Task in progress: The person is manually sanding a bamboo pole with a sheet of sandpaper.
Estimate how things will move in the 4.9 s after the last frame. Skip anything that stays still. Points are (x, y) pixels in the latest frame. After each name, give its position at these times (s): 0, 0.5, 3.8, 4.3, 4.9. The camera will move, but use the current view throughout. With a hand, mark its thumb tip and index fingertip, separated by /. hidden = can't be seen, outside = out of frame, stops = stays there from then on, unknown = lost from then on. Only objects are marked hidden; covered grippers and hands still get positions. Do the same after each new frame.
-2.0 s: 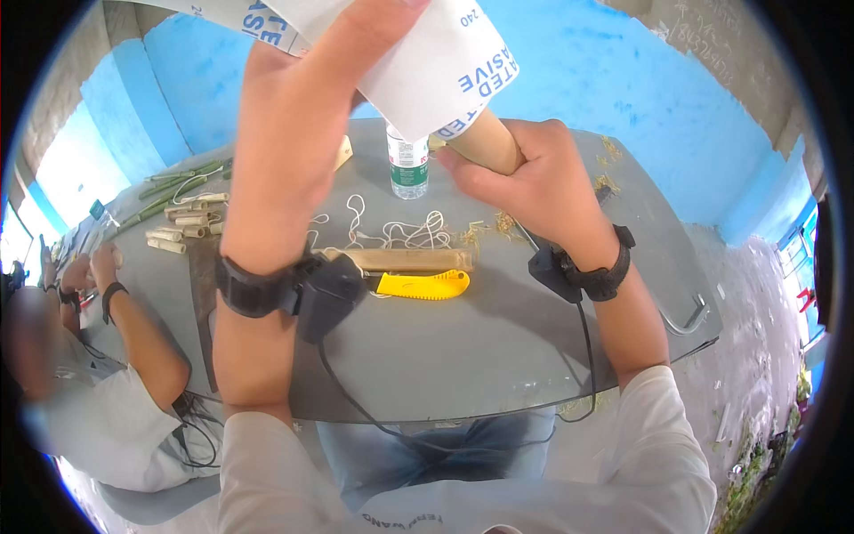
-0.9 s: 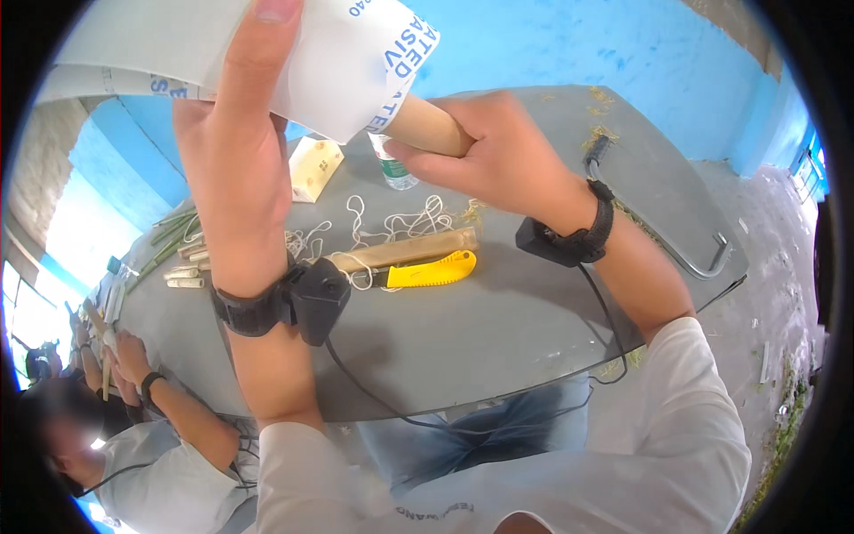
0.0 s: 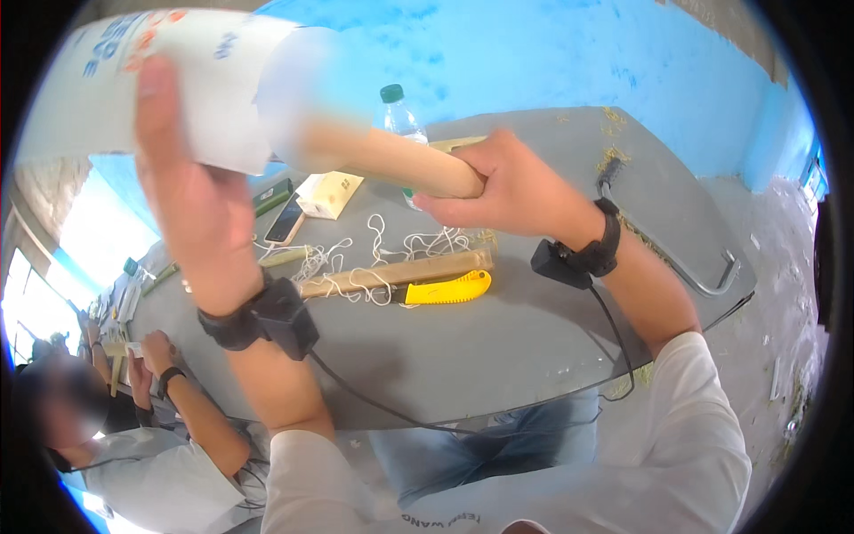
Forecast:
white-backed sandpaper sheet: (173, 91) (334, 66) (336, 103) (309, 72) (341, 84)
tan bamboo pole: (380, 155) (466, 140) (409, 161) (418, 155) (441, 162)
left hand: (150, 73)/(181, 42) (311, 6)/outside (280, 41)/(299, 16) (277, 48)/(280, 35) (282, 10)/outside
right hand: (424, 207)/(441, 198) (439, 183)/(460, 180) unknown

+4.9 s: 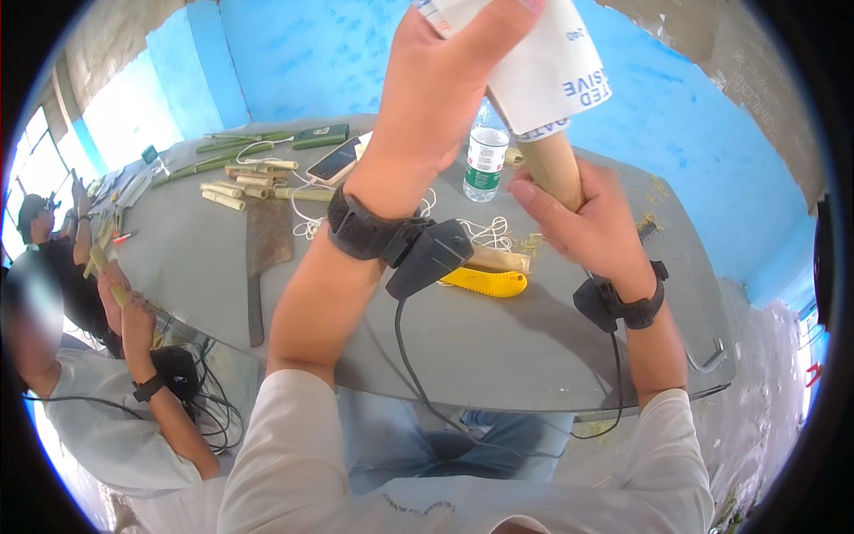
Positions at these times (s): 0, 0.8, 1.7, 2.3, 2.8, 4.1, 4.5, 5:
white-backed sandpaper sheet: (534, 60) outside (347, 278) (322, 291) (352, 292) (207, 290) (198, 294) (222, 297)
tan bamboo pole: (550, 163) (580, 179) (484, 334) (476, 344) (501, 353) (432, 340) (431, 363) (438, 341)
left hand: outside outside (374, 278)/(404, 248) (373, 296)/(387, 260) (403, 296)/(407, 250) (225, 279)/(241, 238) (240, 293)/(255, 248) (237, 300)/(263, 249)
right hand: (516, 192)/(522, 194) (532, 183)/(541, 194) (517, 355)/(530, 338) (509, 364)/(532, 353) (510, 369)/(534, 365) (515, 355)/(527, 365) (535, 350)/(539, 366) (547, 346)/(546, 363)

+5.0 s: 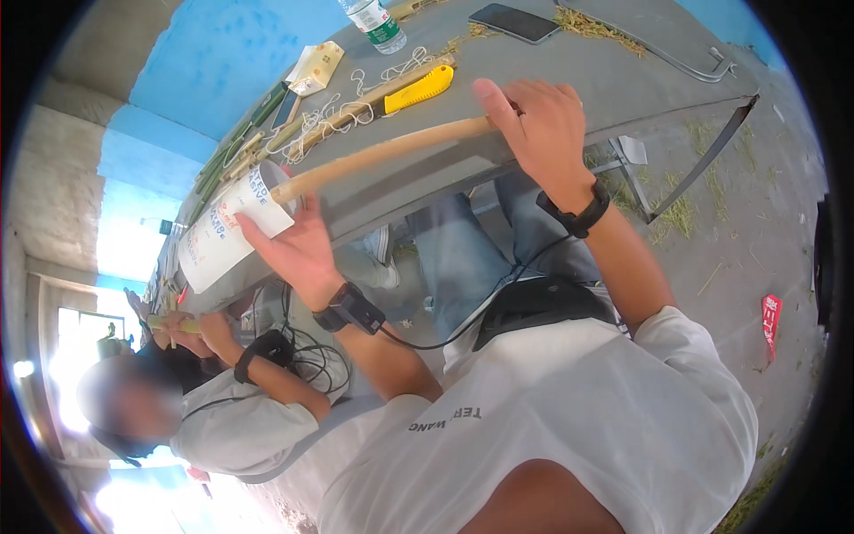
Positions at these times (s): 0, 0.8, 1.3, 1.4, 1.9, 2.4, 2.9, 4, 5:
white-backed sandpaper sheet: (229, 227) (297, 144) (274, 166) (283, 161) (288, 166) (278, 171) (323, 127) (316, 132) (289, 149)
tan bamboo pole: (387, 150) (429, 123) (406, 139) (417, 135) (431, 123) (421, 133) (468, 115) (460, 121) (436, 122)
left hand: (234, 217)/(243, 182) (337, 121)/(342, 103) (319, 140)/(337, 120) (333, 136)/(349, 117) (336, 151)/(345, 123) (301, 160)/(310, 133) (381, 126)/(383, 110) (367, 131)/(369, 112) (341, 129)/(341, 111)
right hand: (480, 97)/(509, 119) (472, 98)/(504, 117) (453, 132)/(500, 122) (453, 136)/(500, 121) (460, 133)/(504, 114) (460, 137)/(508, 122) (452, 127)/(497, 119) (449, 133)/(490, 121) (448, 129)/(490, 121)

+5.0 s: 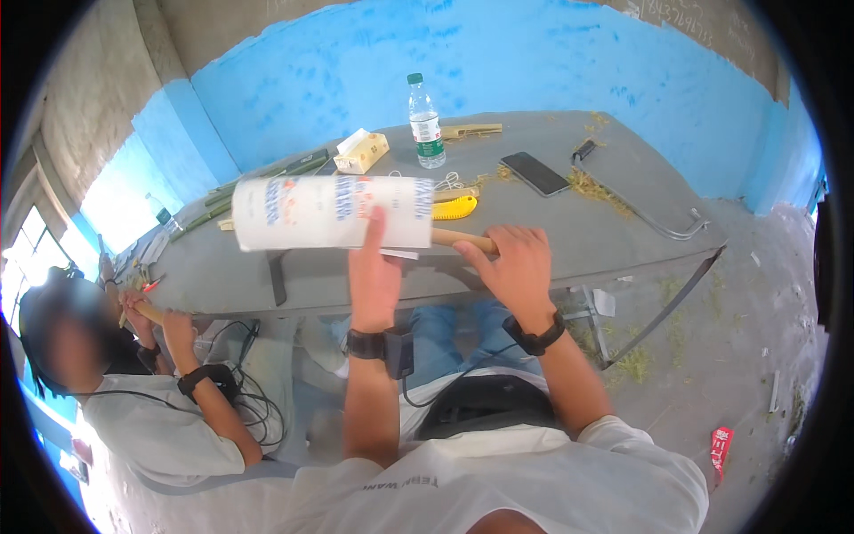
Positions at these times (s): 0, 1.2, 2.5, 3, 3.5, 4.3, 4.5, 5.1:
white-backed sandpaper sheet: (331, 212) (326, 211) (377, 218) (376, 216) (354, 217) (345, 213) stops
tan bamboo pole: (454, 239) (434, 241) (497, 237) (498, 234) (466, 223) stops
left hand: (381, 216)/(382, 201) (360, 210)/(373, 199) (428, 240)/(434, 250) (425, 236)/(433, 248) (382, 217)/(406, 230) stops
right hand: (461, 248)/(495, 251) (459, 254)/(490, 250) (497, 243)/(522, 243) (498, 246)/(524, 241) (497, 242)/(531, 245) (497, 240)/(534, 246) (497, 237)/(535, 247) (511, 224)/(533, 247)

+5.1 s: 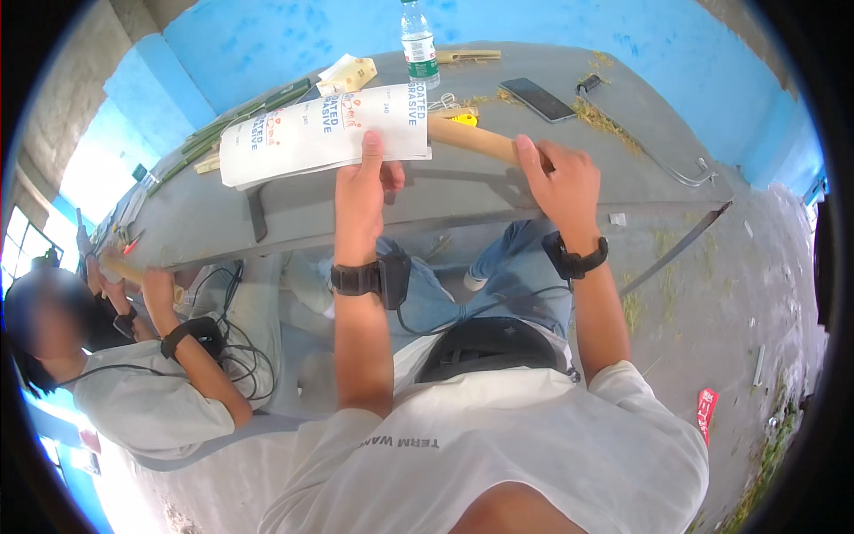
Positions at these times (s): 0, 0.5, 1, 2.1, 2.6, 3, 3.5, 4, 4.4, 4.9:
white-backed sandpaper sheet: (324, 133) (331, 135) (372, 128) (328, 131) (353, 129) (322, 139) (357, 123) (296, 139) (373, 124) (365, 119)
tan bamboo pole: (464, 136) (465, 141) (495, 155) (463, 139) (479, 146) (454, 134) (484, 148) (445, 136) (495, 151) (492, 152)
left hand: (374, 131)/(397, 152) (385, 135)/(403, 172) (405, 140)/(415, 171) (383, 134)/(398, 159) (397, 138)/(410, 166) (367, 135)/(386, 151) (392, 138)/(403, 150) (333, 137)/(359, 145) (415, 140)/(423, 151) (400, 140)/(414, 159)
right hand: (518, 143)/(541, 171) (516, 146)/(538, 169) (515, 146)/(534, 169) (516, 144)/(537, 170) (516, 146)/(538, 171) (512, 147)/(537, 169) (510, 152)/(535, 172) (512, 148)/(539, 171) (500, 157)/(539, 175) (502, 157)/(539, 176)

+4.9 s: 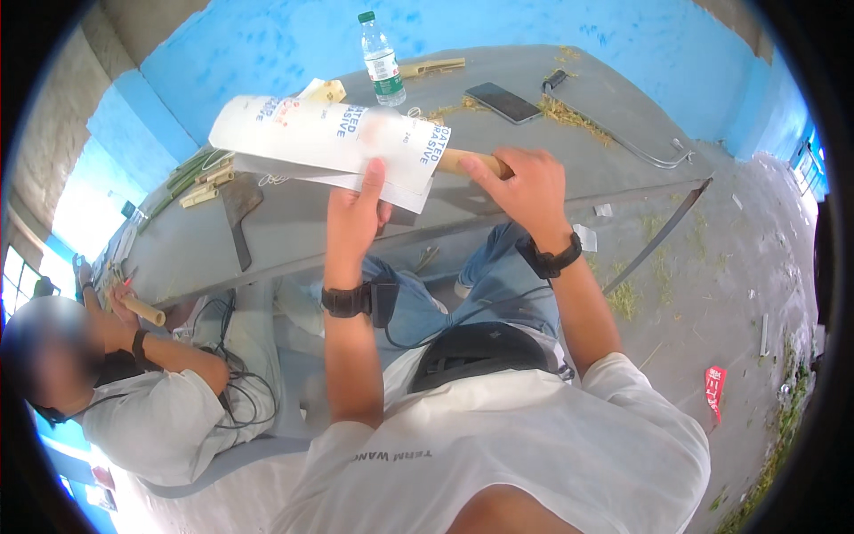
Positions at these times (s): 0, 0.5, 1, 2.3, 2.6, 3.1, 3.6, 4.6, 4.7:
white-backed sandpaper sheet: (331, 144) (279, 162) (254, 172) (282, 168) (288, 162) (321, 142) (306, 152) (317, 151) (317, 153)
tan bamboo pole: (456, 162) (418, 162) (400, 159) (414, 155) (428, 161) (474, 157) (476, 165) (484, 171) (483, 170)
left hand: (366, 161)/(382, 177) (312, 169)/(333, 180) (291, 172)/(311, 182) (325, 171)/(340, 189) (331, 175)/(344, 190) (371, 161)/(384, 172) (385, 166)/(380, 136) (382, 172)/(384, 161) (379, 171)/(385, 166)
right hand: (466, 165)/(506, 180) (463, 171)/(503, 181) (461, 170)/(500, 176) (468, 168)/(506, 177) (467, 167)/(507, 179) (471, 167)/(504, 171) (464, 181)/(494, 171) (460, 188)/(498, 182) (459, 188)/(498, 181)

